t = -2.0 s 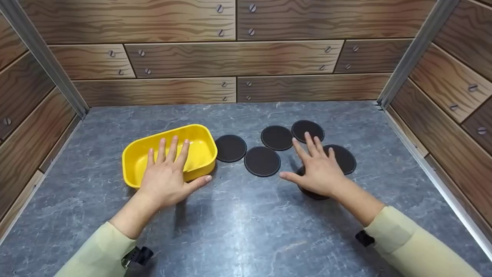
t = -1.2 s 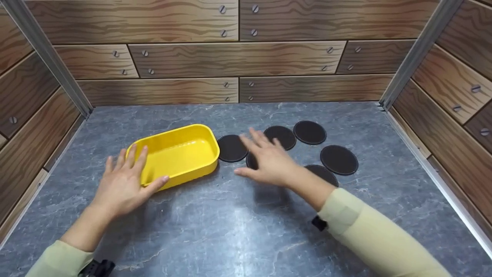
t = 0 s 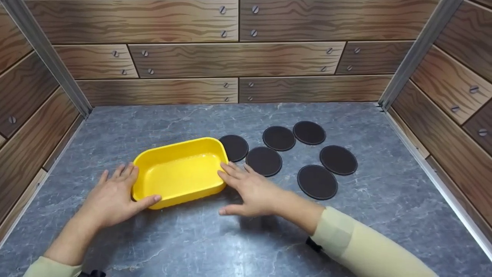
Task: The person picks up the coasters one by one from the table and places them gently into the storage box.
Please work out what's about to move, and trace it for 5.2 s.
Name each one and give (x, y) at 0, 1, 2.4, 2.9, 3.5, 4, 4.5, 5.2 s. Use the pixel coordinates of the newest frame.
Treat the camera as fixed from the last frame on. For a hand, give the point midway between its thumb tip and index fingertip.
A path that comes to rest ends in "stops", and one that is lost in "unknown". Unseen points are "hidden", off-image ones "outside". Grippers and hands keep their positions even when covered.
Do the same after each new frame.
yellow plastic storage box: (181, 173) (209, 185) hidden (222, 190) stops
left hand: (159, 182) (185, 191) unknown
right hand: (226, 193) (260, 216) (313, 172) (347, 147) (345, 155) (343, 157) (343, 159) (346, 157)

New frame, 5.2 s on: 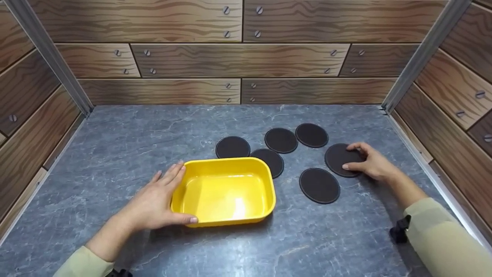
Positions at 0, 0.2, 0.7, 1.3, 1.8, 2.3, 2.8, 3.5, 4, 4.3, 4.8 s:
round black coaster: (344, 160) (346, 160) (336, 145) (270, 152) (233, 177) (224, 187) (222, 192) (220, 198) stops
right hand: (348, 160) (350, 158) (344, 143) (281, 151) (244, 173) (236, 184) (235, 191) (250, 175) (309, 154) (328, 161) (329, 172)

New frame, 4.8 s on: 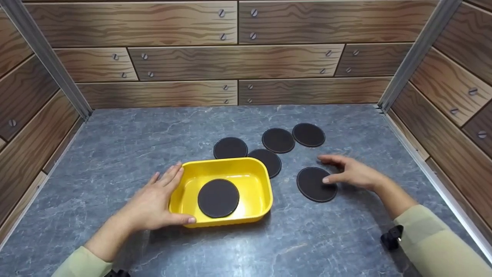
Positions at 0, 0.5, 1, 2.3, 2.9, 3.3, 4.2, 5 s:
round black coaster: (317, 184) (317, 184) (317, 184) (318, 183) (316, 180) (318, 180) (294, 162) (246, 173)
right hand: (325, 171) (323, 176) (323, 179) (323, 183) (322, 178) (324, 177) (303, 160) (257, 170)

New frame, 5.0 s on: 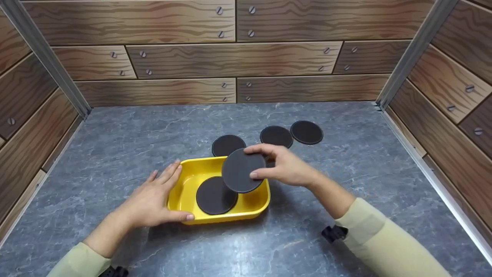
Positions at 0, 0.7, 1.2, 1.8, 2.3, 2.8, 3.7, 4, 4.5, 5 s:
round black coaster: (244, 170) (223, 185) (218, 190) (216, 195) stops
right hand: (254, 167) (233, 183) (229, 189) (243, 173) (294, 135) (320, 119) (319, 129) (318, 132) (316, 134) (314, 136)

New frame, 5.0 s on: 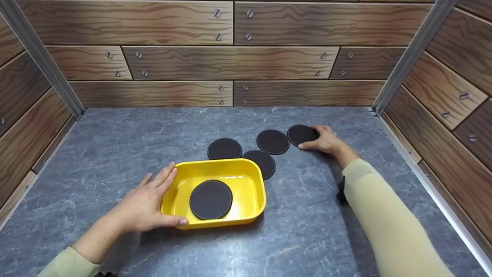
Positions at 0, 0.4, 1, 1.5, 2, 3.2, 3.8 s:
round black coaster: (303, 136) (305, 134) (306, 135) (309, 137) (311, 135) (266, 153) (236, 166)
right hand: (311, 140) (313, 138) (316, 136) (319, 137) (323, 135) (280, 152) (251, 163)

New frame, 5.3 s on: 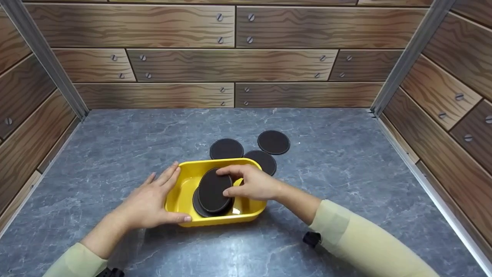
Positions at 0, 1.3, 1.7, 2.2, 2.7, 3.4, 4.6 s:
right hand: (228, 186) (263, 142) (284, 127) (289, 130) (289, 135) (287, 139) (284, 144)

